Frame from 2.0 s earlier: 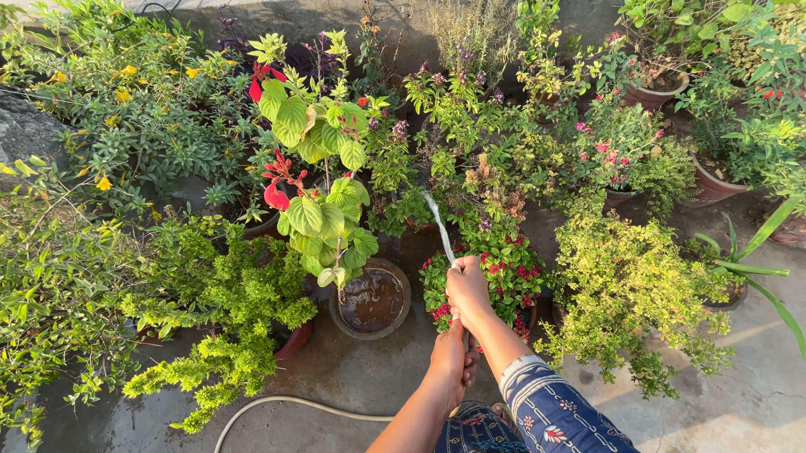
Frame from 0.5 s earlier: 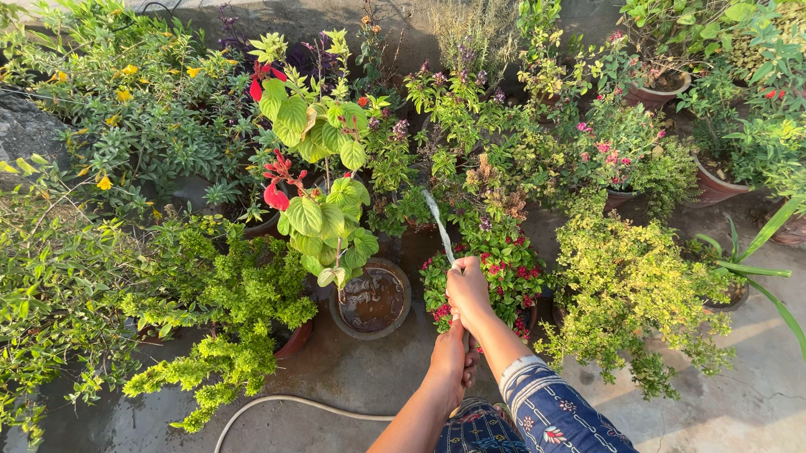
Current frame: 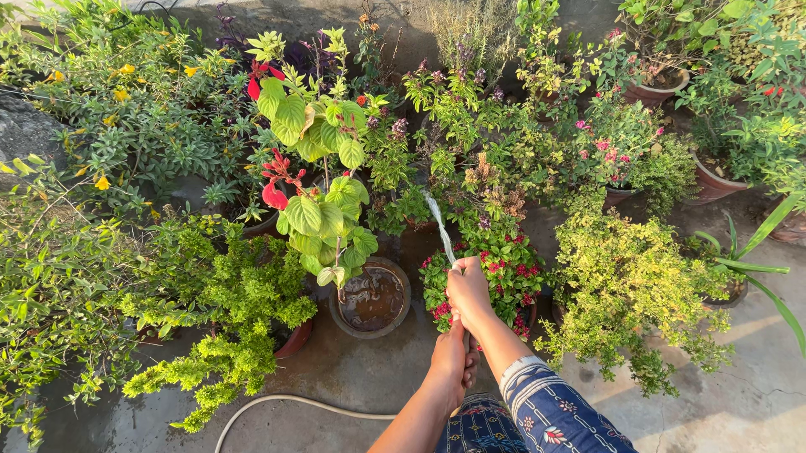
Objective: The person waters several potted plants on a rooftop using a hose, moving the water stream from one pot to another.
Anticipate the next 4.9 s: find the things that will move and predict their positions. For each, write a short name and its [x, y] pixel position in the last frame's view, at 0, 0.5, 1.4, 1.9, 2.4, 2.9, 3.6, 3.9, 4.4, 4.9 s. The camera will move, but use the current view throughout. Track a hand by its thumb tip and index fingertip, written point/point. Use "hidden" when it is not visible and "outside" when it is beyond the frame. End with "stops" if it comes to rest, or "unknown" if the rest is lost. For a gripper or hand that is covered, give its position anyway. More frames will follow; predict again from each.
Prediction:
garden hose: [465, 340] [465, 353] [465, 357] [480, 373] [495, 378] [502, 381] [503, 387] [501, 388] [499, 390] [493, 375]
left hand: [454, 315]/[470, 345] [456, 325]/[470, 357] [455, 331]/[468, 363] [469, 349]/[486, 378] [482, 355]/[502, 383] [488, 357]/[508, 386] [488, 359]/[508, 391] [486, 359]/[507, 393] [484, 363]/[505, 394] [479, 347]/[500, 377]
right hand: [452, 266]/[455, 267] [455, 279]/[458, 278] [452, 278]/[454, 278] [460, 295]/[462, 294] [471, 298]/[470, 297] [476, 299]/[476, 298] [480, 303]/[480, 301] [478, 304]/[479, 302] [475, 309]/[476, 305] [469, 295]/[469, 292]

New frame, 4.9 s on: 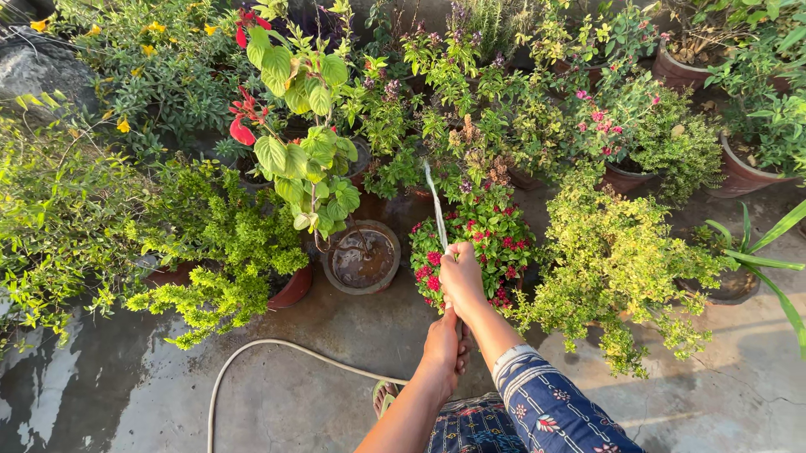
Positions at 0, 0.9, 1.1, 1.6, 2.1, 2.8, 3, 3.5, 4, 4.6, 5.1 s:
garden hose: [458, 330] [433, 292] [433, 288] [460, 267] [477, 243] [457, 180] [451, 163] [454, 163] [462, 165] [467, 170] [466, 175]
left hand: [449, 303]/[464, 332] [425, 266]/[434, 294] [425, 264]/[434, 292] [447, 239]/[464, 265] [465, 223]/[482, 245] [446, 159]/[457, 182] [437, 133]/[449, 160] [440, 135]/[453, 159] [450, 139]/[463, 162] [453, 143]/[468, 169] [455, 153]/[469, 175]
right hand: [445, 253]/[448, 251] [429, 227]/[433, 225] [427, 224]/[431, 222] [441, 216]/[439, 210] [451, 195]/[450, 189] [434, 128]/[437, 130] [427, 115]/[430, 115] [432, 117]/[434, 116] [436, 116]/[438, 115] [441, 124]/[441, 119] [441, 124]/[441, 123]

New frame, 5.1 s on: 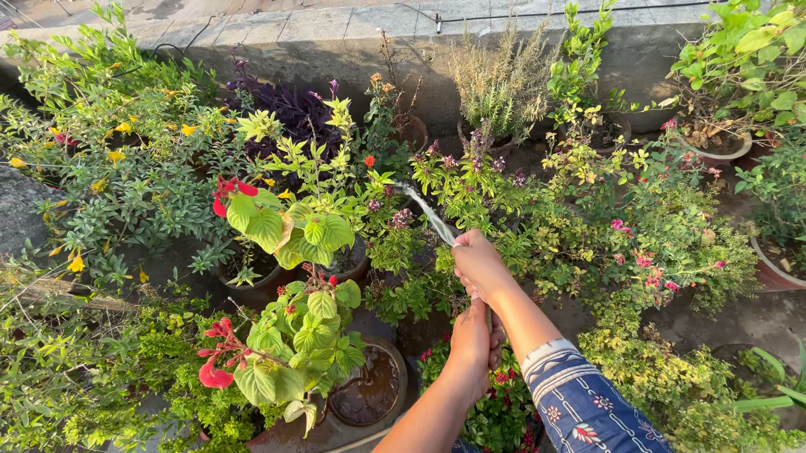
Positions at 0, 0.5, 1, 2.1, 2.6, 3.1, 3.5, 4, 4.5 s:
garden hose: [489, 318] [490, 324] [489, 327] [489, 324] [490, 325] [491, 327] [485, 327] [475, 340] [475, 342]
left hand: [475, 293]/[493, 322] [475, 296]/[494, 328] [477, 300]/[492, 330] [475, 297]/[493, 328] [477, 297]/[495, 327] [477, 299]/[494, 329] [472, 302]/[489, 333] [463, 313]/[480, 341] [463, 314]/[480, 344]
right hand: [455, 251]/[455, 246] [458, 253]/[458, 247] [458, 252]/[458, 250] [452, 254]/[453, 249] [458, 256]/[457, 250] [458, 257]/[458, 252] [455, 255]/[454, 252] [448, 264]/[448, 260] [448, 269]/[448, 265]

